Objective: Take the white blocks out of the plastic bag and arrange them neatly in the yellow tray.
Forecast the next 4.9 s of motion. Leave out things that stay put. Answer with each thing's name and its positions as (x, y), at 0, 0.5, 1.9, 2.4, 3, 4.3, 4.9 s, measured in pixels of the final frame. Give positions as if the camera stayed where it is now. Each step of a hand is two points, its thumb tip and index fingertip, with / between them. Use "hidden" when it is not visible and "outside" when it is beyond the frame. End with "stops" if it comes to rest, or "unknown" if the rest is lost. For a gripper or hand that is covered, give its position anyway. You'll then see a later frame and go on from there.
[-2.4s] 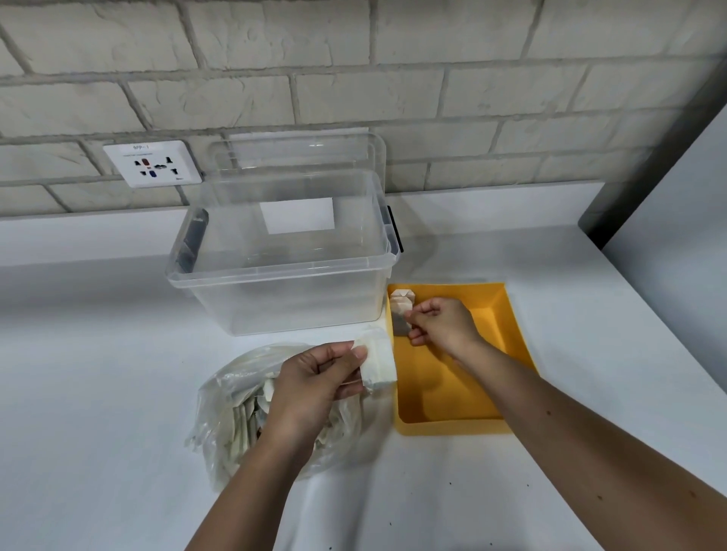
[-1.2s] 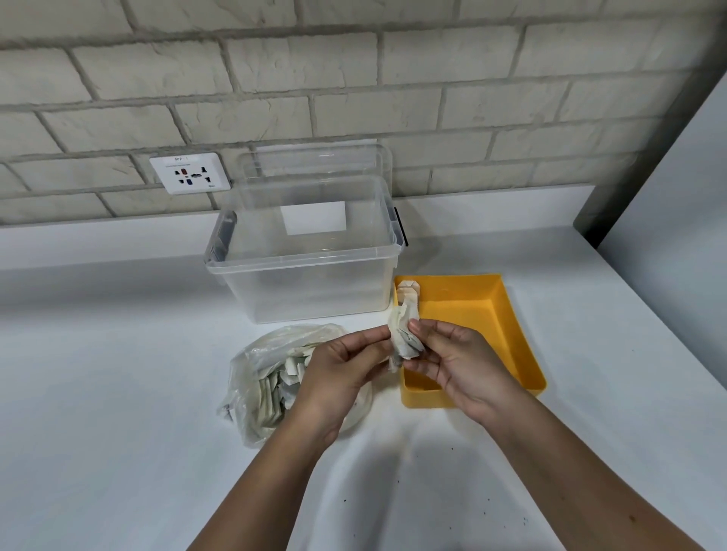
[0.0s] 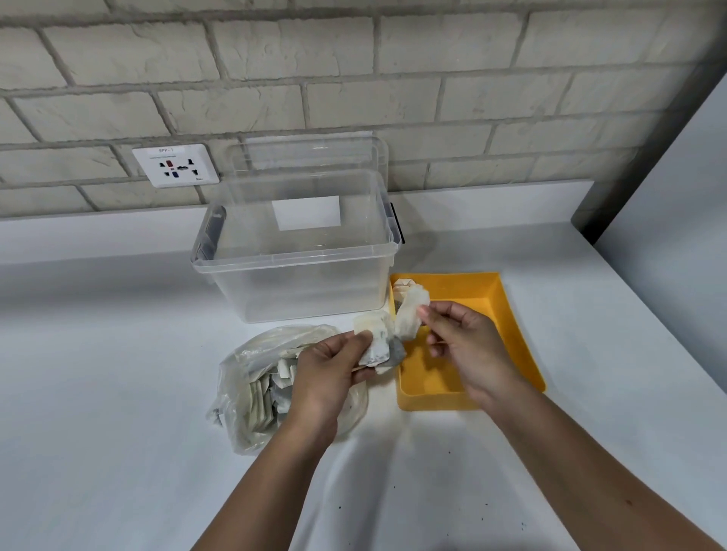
bunch of white sachets: (378, 342) (370, 339) (383, 340) (382, 337) (361, 332) (368, 342) (378, 343)
left hand: (367, 334)/(379, 339) (359, 332)/(370, 338) (376, 343)/(381, 337) (381, 337)/(385, 333) (357, 329)/(358, 330) (358, 328)/(371, 331) (367, 331)/(371, 332)
right hand: (419, 311)/(417, 310) (411, 308)/(415, 307) (391, 329)/(387, 330) (390, 320)/(393, 328) (417, 329)/(421, 325) (431, 329)/(434, 330) (408, 319)/(417, 317)

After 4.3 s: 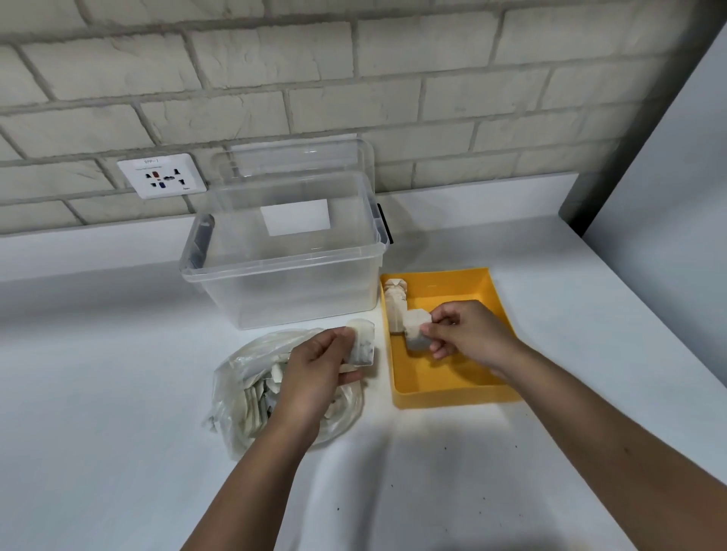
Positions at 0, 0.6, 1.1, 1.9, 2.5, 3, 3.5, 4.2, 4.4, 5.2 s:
bunch of white sachets: (359, 343) (369, 344) (386, 319) (400, 335) hidden hidden hidden hidden hidden hidden
white sachet: (417, 329) (398, 323) hidden hidden hidden hidden hidden hidden hidden hidden
bunch of white sachets: hidden hidden hidden hidden hidden hidden hidden (261, 378) (241, 382) (258, 385)
left hand: (348, 330)/(361, 332) (357, 333)/(362, 333) (375, 310)/(376, 311) (390, 349)/(384, 337) (300, 312)/(303, 303) (272, 414)/(276, 402) (262, 402)/(264, 408) (268, 385)/(269, 373) (232, 374)/(236, 377) (247, 380)/(255, 394)
right hand: (422, 328)/(425, 328) (400, 318)/(408, 316) (396, 308)/(393, 310) (403, 328)/(410, 329) (387, 315)/(395, 301) (310, 411)/(300, 408) (309, 402)/(305, 395) (272, 371)/(279, 366) (281, 382)/(288, 376) (303, 361)/(302, 353)

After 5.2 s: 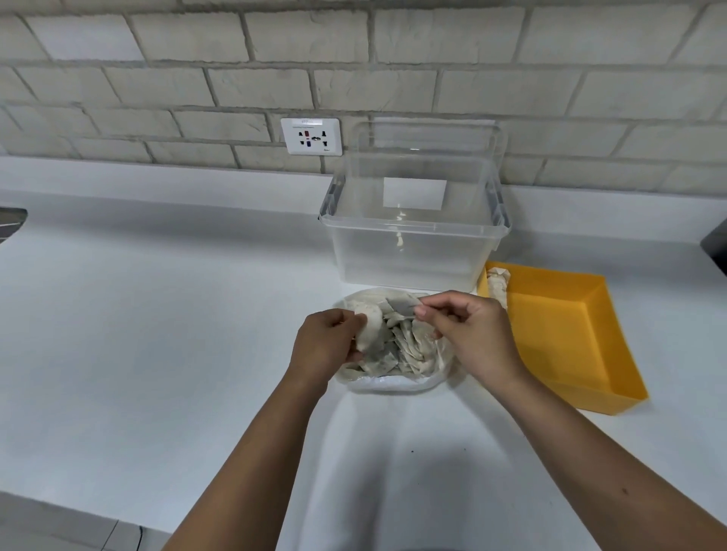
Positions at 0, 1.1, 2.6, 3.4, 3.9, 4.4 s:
bunch of white sachets: (367, 325) (362, 312) (380, 322) (385, 325) (354, 315) (347, 316)
left hand: (359, 317)/(362, 332) (355, 296)/(362, 294) (359, 308)/(369, 314) (370, 306)/(384, 324) (344, 308)/(348, 308) (330, 304)/(339, 309)
right hand: (417, 311)/(418, 304) (398, 329)/(399, 313) (396, 312)/(393, 312) (394, 308)/(398, 318) (383, 336)/(387, 326) (401, 305)/(403, 307)

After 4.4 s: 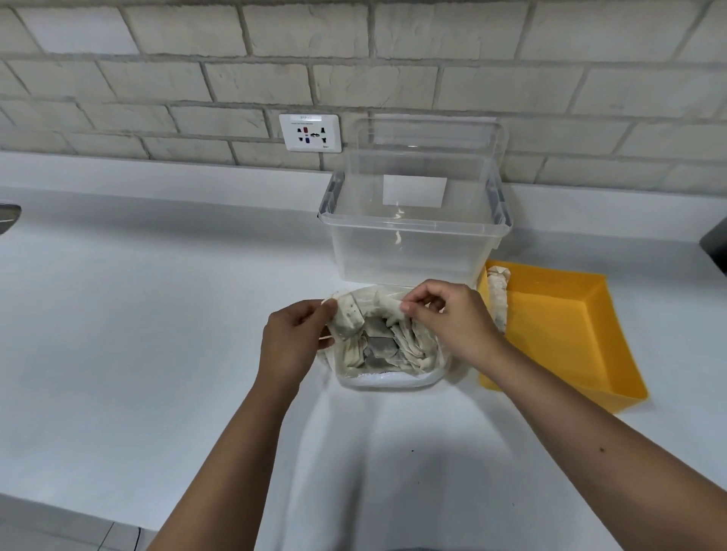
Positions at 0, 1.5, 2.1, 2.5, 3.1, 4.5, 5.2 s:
bunch of white sachets: (346, 316) (339, 316) (407, 338) (465, 345) (471, 326) (494, 323) (496, 325)
left hand: (329, 303)/(338, 308) (323, 304)/(329, 308) (395, 321)/(403, 331) (448, 325)/(454, 335) (457, 309)/(459, 318) (481, 314)/(487, 321) (483, 319)/(487, 321)
right hand: (402, 304)/(403, 307) (370, 318)/(373, 320) (431, 335)/(429, 334) (475, 333)/(484, 325) (509, 327)/(514, 324) (508, 307)/(500, 313) (511, 306)/(506, 302)

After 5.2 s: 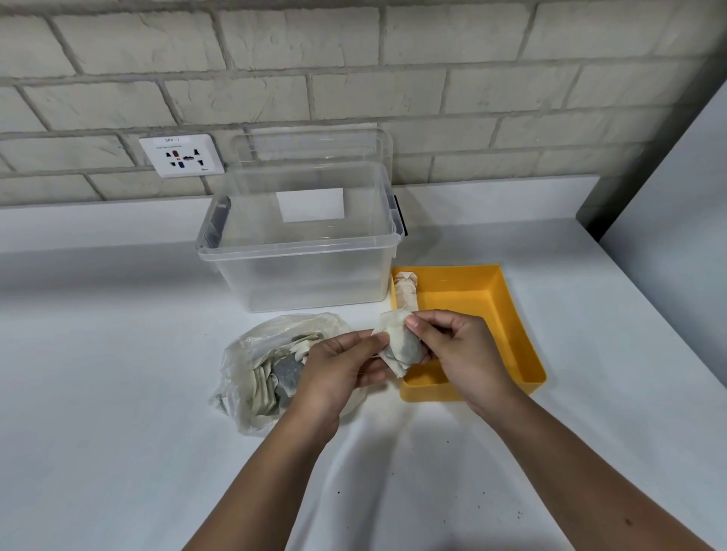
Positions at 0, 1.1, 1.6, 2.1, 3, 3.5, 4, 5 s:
bunch of white sachets: (399, 341) (371, 340) (376, 342) (362, 335) (368, 338) (376, 335) (372, 343) (418, 357)
white sachet: hidden hidden hidden (434, 308) (412, 346) hidden hidden hidden
white sachet: hidden hidden hidden hidden hidden (428, 329) (415, 353) hidden
left hand: (385, 338)/(390, 337) (360, 334)/(366, 338) (365, 330)/(378, 337) (356, 336)/(359, 331) (362, 336)/(365, 333) (374, 326)/(378, 329) (362, 327)/(370, 332) (397, 353)/(395, 343)
right hand: (410, 318)/(404, 315) (418, 301)/(420, 303) (393, 315)/(392, 325) (442, 297)/(444, 302) (410, 312)/(417, 314) (432, 316)/(440, 317) (415, 339)/(422, 340) (425, 362)/(432, 365)

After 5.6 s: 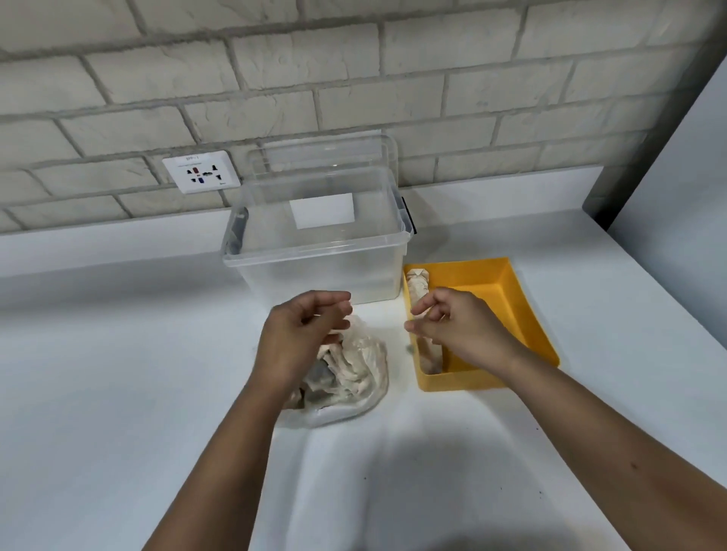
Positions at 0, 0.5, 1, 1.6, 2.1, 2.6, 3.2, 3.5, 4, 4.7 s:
bunch of white sachets: hidden hidden hidden (324, 353) (325, 326) (348, 336) (360, 350) (374, 347) (388, 337) (381, 333)
white sachet: hidden hidden hidden hidden hidden hidden hidden hidden (403, 311) (430, 357)
left hand: (341, 308)/(347, 299) (300, 366)/(312, 353) (295, 353)/(298, 337) (318, 338)/(309, 344) (312, 334)/(321, 332) (340, 345)/(338, 349) (359, 353)/(360, 341) (365, 341)/(376, 339) (389, 338)/(399, 334) (379, 333)/(385, 334)
right hand: (404, 324)/(413, 312) (344, 372)/(336, 360) (338, 357)/(342, 354) (361, 342)/(364, 344) (366, 319)/(367, 321) (351, 335)/(353, 318) (357, 343)/(363, 323) (376, 333)/(383, 330) (409, 302)/(414, 307) (427, 351)/(437, 348)

